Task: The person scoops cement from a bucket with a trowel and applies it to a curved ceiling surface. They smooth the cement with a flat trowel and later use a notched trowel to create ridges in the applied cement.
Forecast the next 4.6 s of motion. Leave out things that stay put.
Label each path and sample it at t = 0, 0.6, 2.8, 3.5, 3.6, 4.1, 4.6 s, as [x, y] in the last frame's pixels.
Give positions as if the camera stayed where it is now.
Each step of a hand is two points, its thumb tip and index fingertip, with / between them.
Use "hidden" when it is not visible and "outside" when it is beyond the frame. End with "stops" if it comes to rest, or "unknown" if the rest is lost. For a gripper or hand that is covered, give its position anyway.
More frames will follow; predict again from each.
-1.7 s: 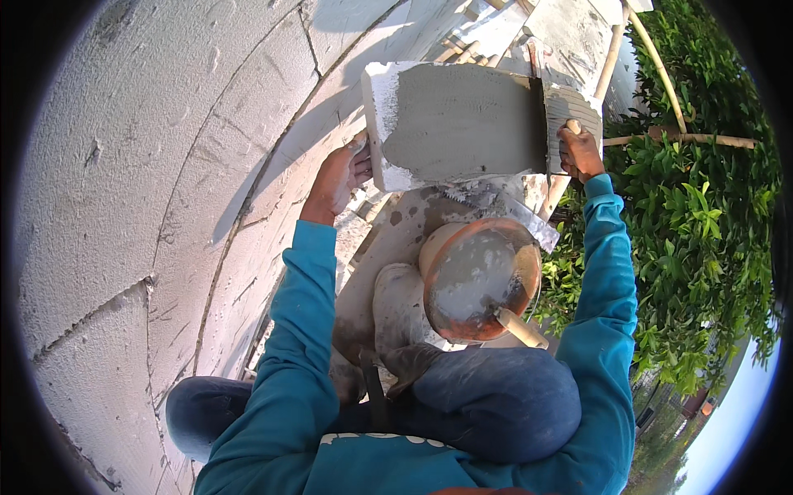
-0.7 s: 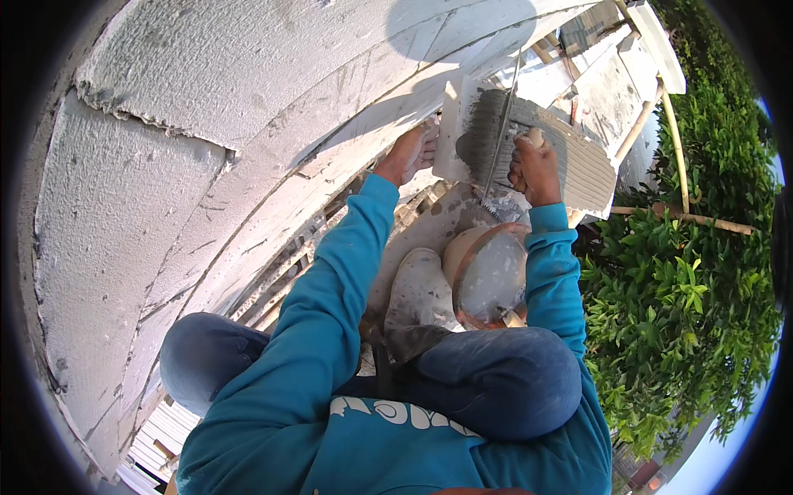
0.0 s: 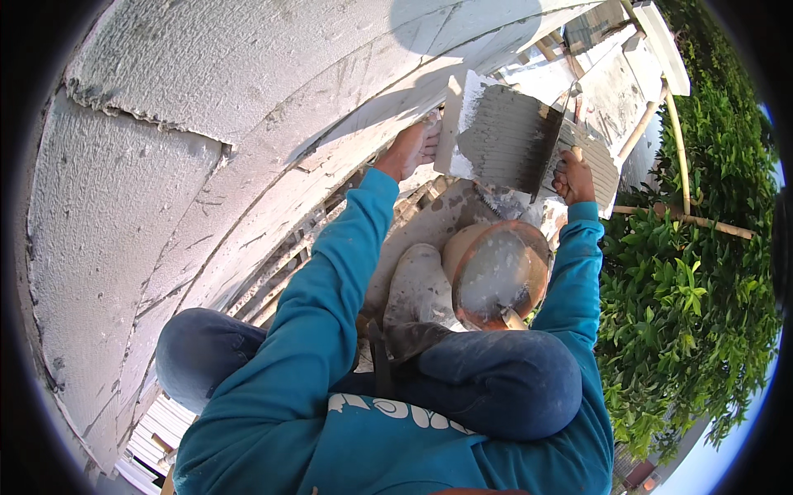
notched steel trowel with wooden handle: [553, 148] [450, 126] hidden hidden hidden hidden hidden
white block coated with mortar: [523, 144] [530, 149] [545, 172] stops
left hand: [430, 115]/[442, 126] [424, 116]/[445, 126] [423, 95]/[435, 90] [351, 107]/[368, 97] [338, 112]/[355, 101] [306, 140]/[323, 125] [319, 129]/[337, 120]
right hand: [557, 147]/[559, 154] [457, 128]/[465, 130] unknown

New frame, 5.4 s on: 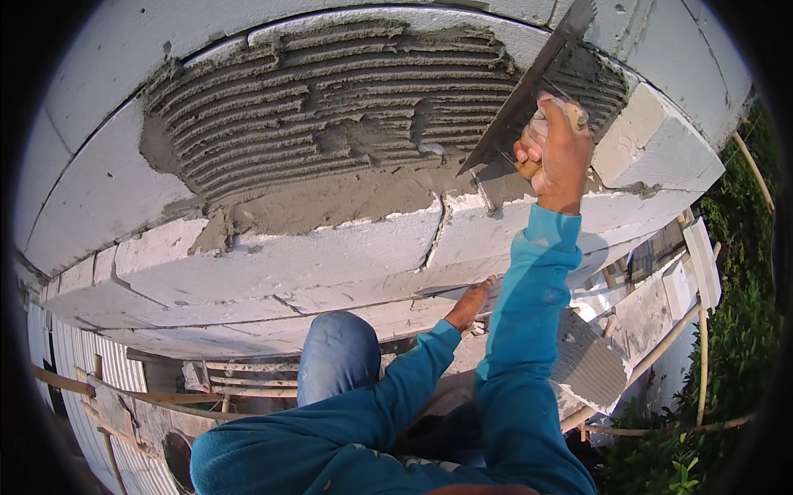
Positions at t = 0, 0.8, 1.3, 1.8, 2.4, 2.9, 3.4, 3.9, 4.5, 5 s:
notched steel trowel with wooden handle: [530, 89] [484, 76] [620, 107] [508, 99] [250, 109] [97, 160] [550, 100] [629, 130] [630, 122] [620, 124]
left hand: [490, 278]/[495, 283] [488, 277]/[492, 283] [492, 274]/[499, 280] [500, 281]/[508, 289] [488, 281]/[500, 285] [469, 283]/[480, 287] [481, 266]/[491, 271] [494, 271]/[503, 278] [495, 277]/[502, 280] [503, 274]/[513, 281]
right hand: [545, 96]/[545, 109] [512, 110]/[521, 94] [624, 113]/[625, 120] [526, 89]/[531, 103] [253, 108]/[274, 124] [117, 199]/[128, 179] [593, 98]/[576, 97] [639, 133]/[634, 139] [637, 127]/[631, 133] [632, 127]/[633, 136]

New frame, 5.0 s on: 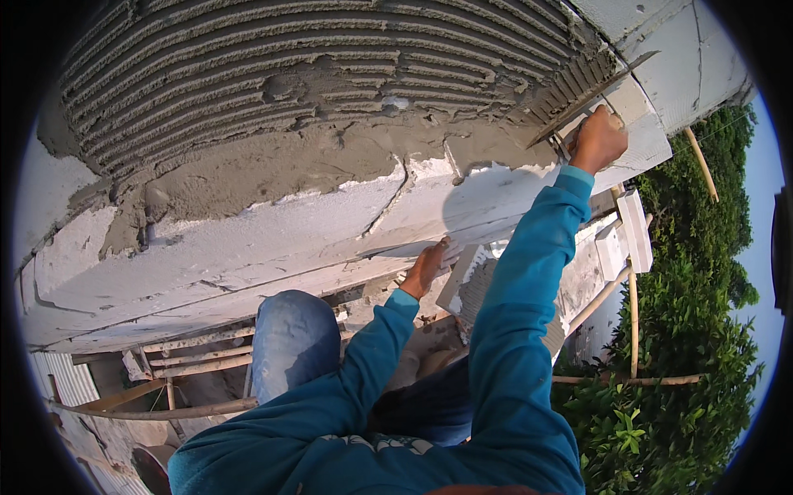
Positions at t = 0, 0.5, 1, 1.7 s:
notched steel trowel with wooden handle: [589, 104] [589, 97] [555, 78] [558, 97]
right hand: [602, 110]/[600, 118] [592, 95]/[581, 105] [553, 79]/[556, 91] [579, 99]/[580, 103]

